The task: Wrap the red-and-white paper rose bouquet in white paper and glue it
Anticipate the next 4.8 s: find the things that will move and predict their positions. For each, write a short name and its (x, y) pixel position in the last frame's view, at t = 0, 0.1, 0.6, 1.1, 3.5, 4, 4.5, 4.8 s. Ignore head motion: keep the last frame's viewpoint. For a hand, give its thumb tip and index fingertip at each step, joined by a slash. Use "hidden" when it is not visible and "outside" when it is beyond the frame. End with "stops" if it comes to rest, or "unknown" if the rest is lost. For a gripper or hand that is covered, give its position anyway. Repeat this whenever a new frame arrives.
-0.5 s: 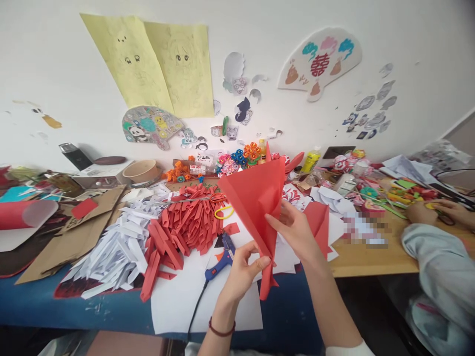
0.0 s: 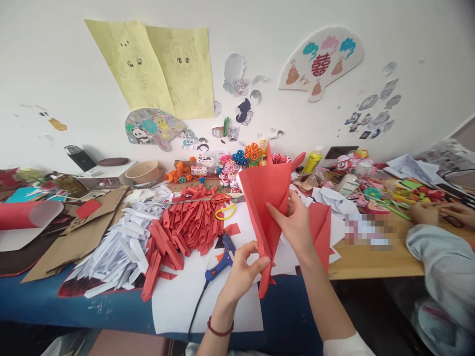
red paper cone wrapper: (266, 211) (263, 211) (260, 210) (252, 214) (249, 256) (244, 253) (250, 248) (252, 249)
smartphone: (369, 232) (369, 232) (369, 232) (369, 232) hidden (397, 238) (392, 248) (372, 236)
left hand: (271, 257)/(272, 257) (271, 256)/(273, 255) (267, 258)/(265, 260) (267, 263)/(266, 262) (274, 315)/(272, 315) (268, 307)/(266, 307) (271, 302)/(271, 305) (269, 303)/(271, 304)
right hand: (267, 203)/(274, 190) (268, 205)/(278, 187) (263, 219)/(274, 198) (262, 243)/(266, 215) unknown

